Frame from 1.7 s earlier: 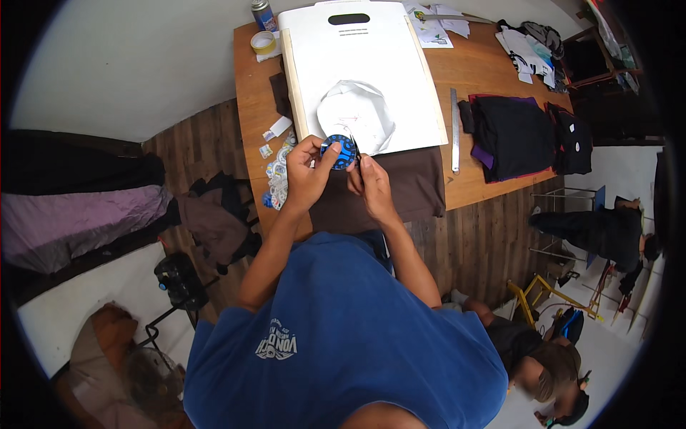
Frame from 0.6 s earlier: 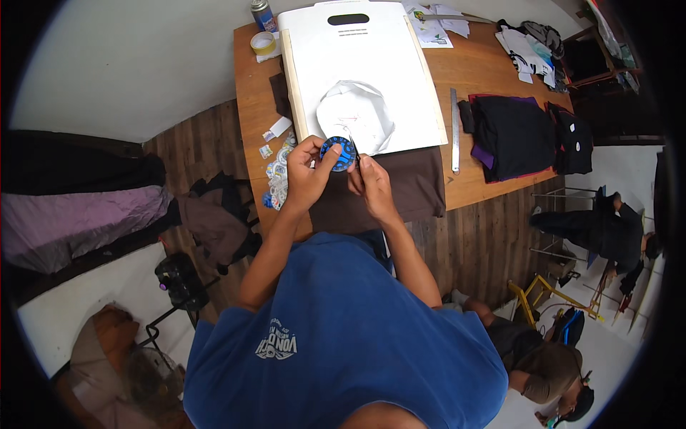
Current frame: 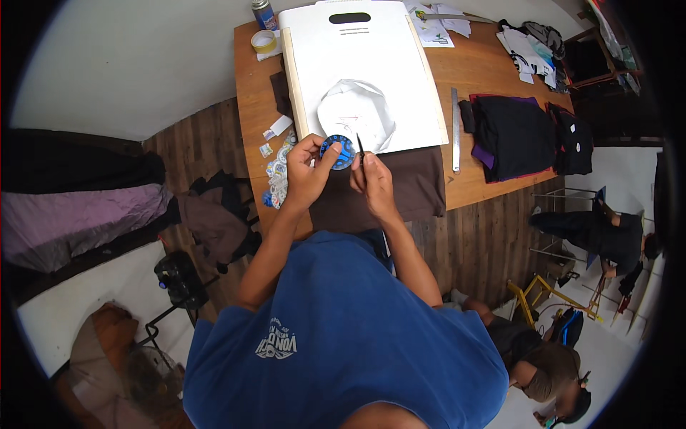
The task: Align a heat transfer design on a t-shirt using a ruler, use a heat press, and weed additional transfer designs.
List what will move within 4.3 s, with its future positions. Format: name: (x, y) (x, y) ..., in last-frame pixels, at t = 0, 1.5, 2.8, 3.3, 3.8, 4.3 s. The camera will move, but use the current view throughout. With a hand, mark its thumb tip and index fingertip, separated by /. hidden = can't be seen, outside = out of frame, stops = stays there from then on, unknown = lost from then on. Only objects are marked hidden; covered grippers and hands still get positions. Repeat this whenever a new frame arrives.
round blue and black patch: (338, 152) (295, 214) stops
round white patch with orange and black design: hidden hidden (311, 152) (346, 148) stops
dark thread snips: (361, 152) (389, 199) (384, 143) (372, 138) (369, 145) (369, 146)
left hand: (334, 141)/(330, 148) (298, 200)/(287, 186) (311, 156)/(306, 139) (346, 149)/(343, 140) (344, 140)/(344, 151) (348, 141)/(348, 153)
right hand: (367, 151)/(346, 165) (391, 193)/(381, 208) (382, 150)/(370, 158) (349, 145)/(351, 146) (374, 136)/(357, 153) (375, 141)/(361, 159)

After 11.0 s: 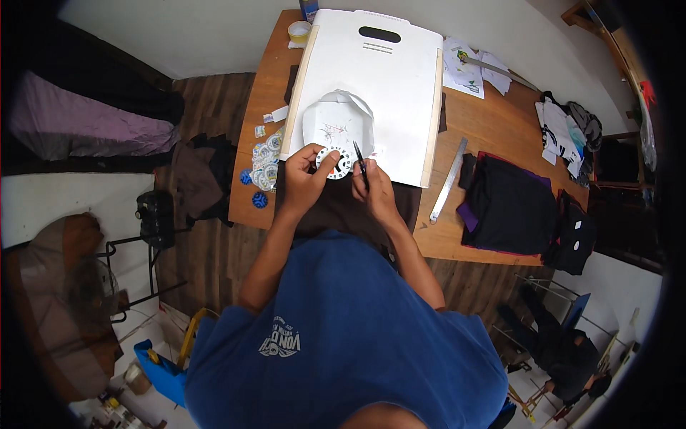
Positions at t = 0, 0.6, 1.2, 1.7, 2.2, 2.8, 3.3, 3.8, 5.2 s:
right hand: (366, 156)/(348, 173) (363, 159)/(344, 176) (360, 159)/(344, 174) (362, 159)/(346, 173) (345, 161)/(344, 161) (366, 159)/(345, 169) stops

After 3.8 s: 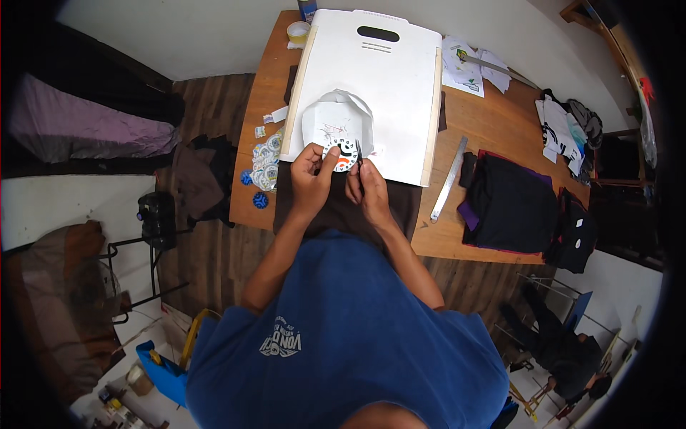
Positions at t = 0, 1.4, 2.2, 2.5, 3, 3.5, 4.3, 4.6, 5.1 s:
round white patch with orange and black design: (340, 154) (339, 154) (341, 154) (342, 154) (343, 154) (342, 154) (343, 154) (341, 153) (328, 142)
left hand: (331, 146)/(330, 157) (331, 145)/(329, 155) (332, 148)/(331, 155) (334, 149)/(332, 157) (335, 149)/(333, 157) (334, 148)/(332, 156) (335, 149)/(333, 156) (333, 148)/(331, 155) (318, 139)/(317, 152)

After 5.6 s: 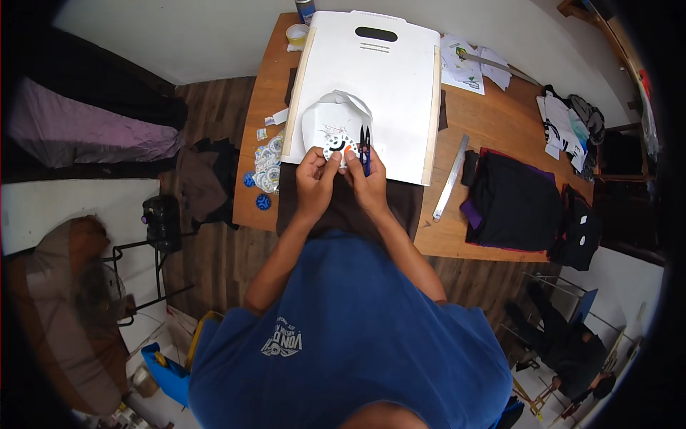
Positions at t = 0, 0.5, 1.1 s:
right hand: (342, 148)/(343, 149) (366, 156)/(347, 169) (368, 155)/(349, 168)

